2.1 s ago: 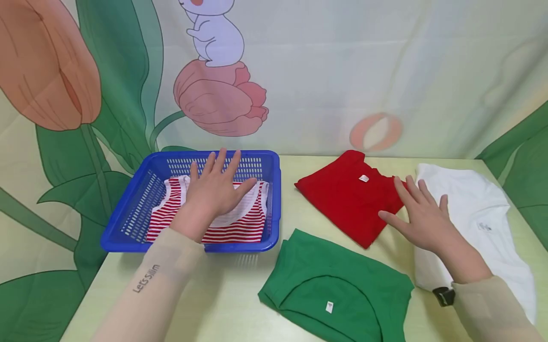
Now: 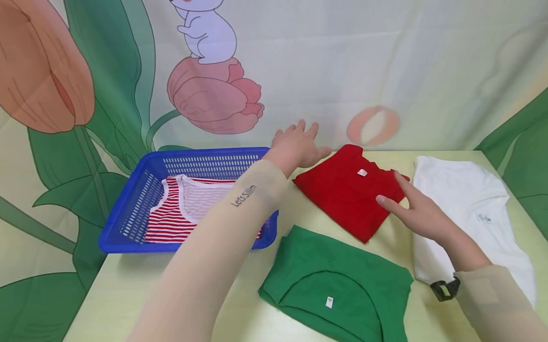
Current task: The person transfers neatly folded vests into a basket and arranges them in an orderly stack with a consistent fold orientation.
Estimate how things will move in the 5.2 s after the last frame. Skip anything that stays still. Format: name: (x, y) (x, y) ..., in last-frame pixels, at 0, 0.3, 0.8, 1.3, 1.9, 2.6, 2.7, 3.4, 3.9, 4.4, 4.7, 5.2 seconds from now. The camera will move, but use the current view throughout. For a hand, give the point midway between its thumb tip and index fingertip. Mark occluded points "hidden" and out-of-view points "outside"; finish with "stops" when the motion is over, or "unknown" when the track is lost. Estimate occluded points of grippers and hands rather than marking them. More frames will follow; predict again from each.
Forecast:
left hand: (311, 141) (316, 144) (324, 153) (327, 165) (319, 176) (310, 191) (310, 191) (311, 201) (317, 210) (318, 216) stops
right hand: (367, 184) (369, 187) (369, 190) (369, 195) (356, 205) (352, 216) (351, 216) (354, 213) (358, 205) (360, 203) stops

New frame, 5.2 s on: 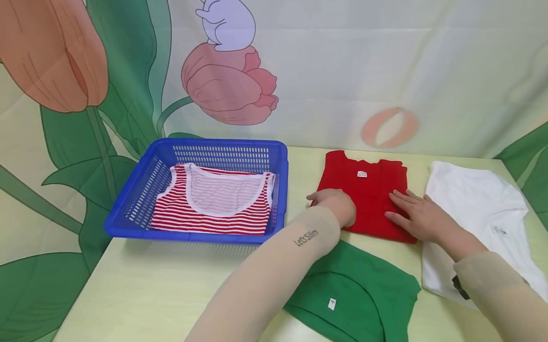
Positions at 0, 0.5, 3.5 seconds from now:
left hand: (326, 216) (334, 176) (329, 191)
right hand: (369, 203) (379, 183) (370, 191)

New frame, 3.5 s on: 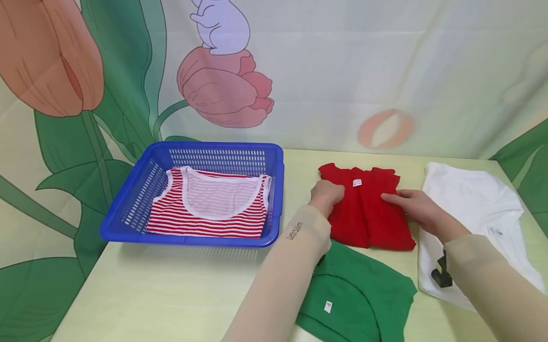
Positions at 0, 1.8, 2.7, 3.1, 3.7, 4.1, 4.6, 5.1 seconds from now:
folded red vest: (364, 206) (368, 182) (335, 167) (313, 162) (277, 164) (253, 167) (230, 170) (215, 176)
left hand: (326, 192) (322, 156) (292, 142) (273, 139) (242, 143) (220, 146) (200, 149) (187, 156)
right hand: (367, 193) (380, 169) (351, 152) (333, 148) (301, 150) (283, 152) (262, 153) (248, 160)

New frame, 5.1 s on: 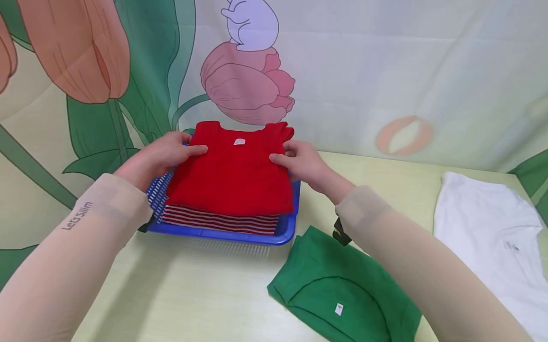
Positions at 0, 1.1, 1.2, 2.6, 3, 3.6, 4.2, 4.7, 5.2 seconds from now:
folded red vest: (233, 172) (215, 189) (214, 189) (218, 197) stops
left hand: (206, 150) (192, 167) (192, 169) (188, 177) (195, 174) (198, 178) (214, 159) (238, 156) (256, 163)
right hand: (266, 158) (247, 179) (247, 181) (252, 185) (246, 182) (251, 193) (263, 167) (292, 163) (318, 174)

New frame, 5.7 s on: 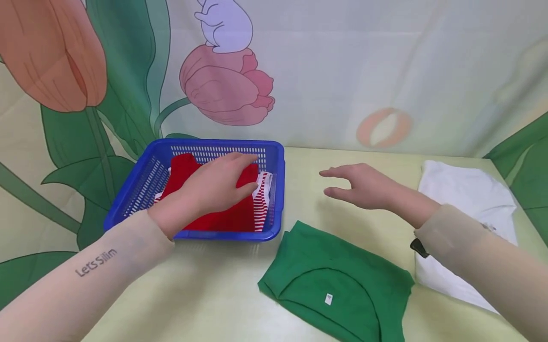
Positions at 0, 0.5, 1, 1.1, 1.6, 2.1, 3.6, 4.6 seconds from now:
folded green vest: (337, 285) (337, 285) (337, 285) (337, 285) (337, 285) (337, 285) (350, 277) (351, 276)
left hand: (252, 174) (267, 196) (283, 228) (286, 236) (294, 280) (293, 282) (292, 255) (333, 301)
right hand: (313, 183) (309, 203) (305, 212) (304, 213) (295, 224) (284, 234) (307, 219) (301, 219)

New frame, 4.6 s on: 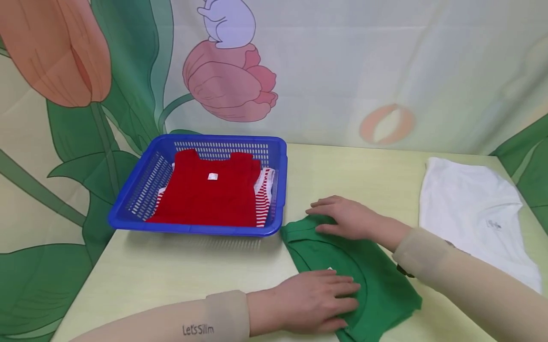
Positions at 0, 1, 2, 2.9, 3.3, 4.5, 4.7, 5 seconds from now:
folded green vest: (353, 273) (353, 267) (346, 259) (345, 259) (345, 254) (342, 258) stops
left hand: (334, 297) (339, 311) (304, 284) (334, 289) (319, 280) (286, 262) (284, 261) (282, 260)
right hand: (303, 215) (313, 215) (333, 207) (323, 205) (340, 206) (361, 228) (362, 230) (369, 227)

